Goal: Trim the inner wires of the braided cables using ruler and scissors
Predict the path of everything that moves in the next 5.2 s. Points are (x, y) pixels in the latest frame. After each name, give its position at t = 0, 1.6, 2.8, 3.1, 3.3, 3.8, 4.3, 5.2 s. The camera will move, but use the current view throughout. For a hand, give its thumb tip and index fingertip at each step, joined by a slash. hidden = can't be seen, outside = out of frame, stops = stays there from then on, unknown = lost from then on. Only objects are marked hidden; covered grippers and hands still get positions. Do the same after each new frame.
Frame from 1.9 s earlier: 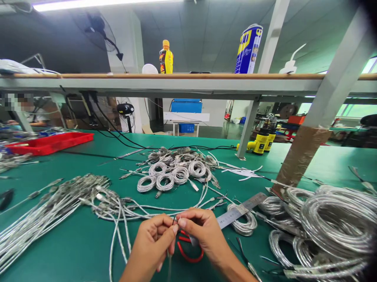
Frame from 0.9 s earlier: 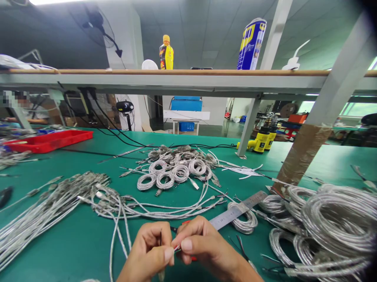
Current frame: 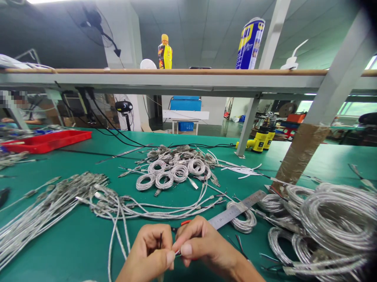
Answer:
silver braided cable with exposed inner wires: (175, 255) hidden (189, 211) (175, 222) (172, 225) (177, 227) (171, 225) (164, 237)
right hand: (181, 251)/(169, 248) (192, 208)/(188, 216) (192, 201)/(184, 209) (169, 241)/(158, 257) (173, 231)/(171, 251) (180, 216)/(180, 223) (169, 237)/(168, 239) (161, 271)/(163, 259)

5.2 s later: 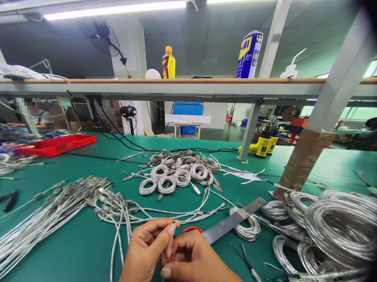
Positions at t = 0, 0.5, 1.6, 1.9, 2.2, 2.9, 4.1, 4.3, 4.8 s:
silver braided cable with exposed inner wires: (168, 241) (170, 244) (174, 240) (175, 238) (172, 237) (170, 237) (162, 227) stops
steel ruler: (233, 220) (233, 220) (233, 220) (233, 220) (233, 220) (235, 211) (230, 211) stops
left hand: (176, 224)/(178, 224) (178, 230)/(180, 234) (186, 232)/(185, 240) (184, 226)/(184, 232) (185, 228)/(186, 236) (183, 224)/(184, 233) (173, 214)/(173, 222) stops
right hand: (164, 276)/(167, 264) outside/(160, 273) (182, 228)/(181, 228) (183, 222)/(186, 227) (189, 210)/(192, 220) (199, 216)/(197, 219) (173, 241)/(188, 243) (172, 246)/(191, 245) (173, 243)/(194, 247)

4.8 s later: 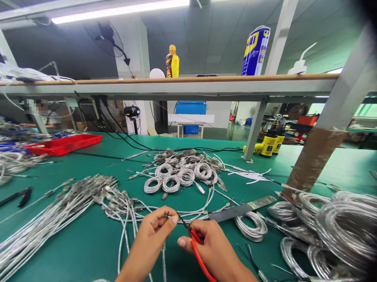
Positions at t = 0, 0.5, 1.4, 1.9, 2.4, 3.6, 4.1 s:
silver braided cable with exposed inner wires: (168, 227) (169, 228) (175, 241) (179, 248) (182, 253) (184, 255) (184, 255)
red-handled scissors: (195, 241) (196, 238) (200, 259) stops
steel ruler: (237, 211) (237, 211) (242, 212) (241, 217) (243, 214) stops
left hand: (179, 214)/(180, 222) (179, 215)/(179, 222) (190, 224)/(188, 235) (194, 236)/(189, 247) (198, 242)/(192, 254) (201, 245)/(193, 257) (201, 247)/(194, 259)
right hand: (179, 241)/(201, 246) (181, 234)/(201, 242) (211, 207)/(218, 225) (203, 210)/(211, 230) (203, 212)/(210, 230) stops

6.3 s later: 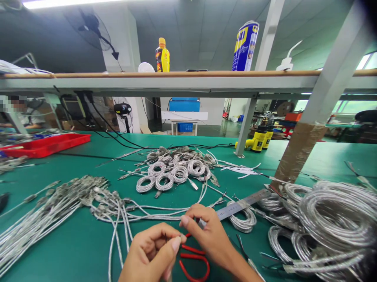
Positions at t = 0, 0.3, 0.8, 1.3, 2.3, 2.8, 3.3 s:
silver braided cable with exposed inner wires: hidden (175, 236) (176, 238) (177, 239) (168, 240) (167, 240) (171, 240)
red-handled scissors: (191, 254) (191, 254) (191, 254) (191, 254) (185, 252) (182, 248) (178, 246)
right hand: (184, 216)/(183, 230) (186, 215)/(179, 228) (179, 225)/(180, 231) (181, 219)/(183, 225) (195, 255)/(184, 244) (185, 254)/(181, 243) (180, 247)/(173, 240)

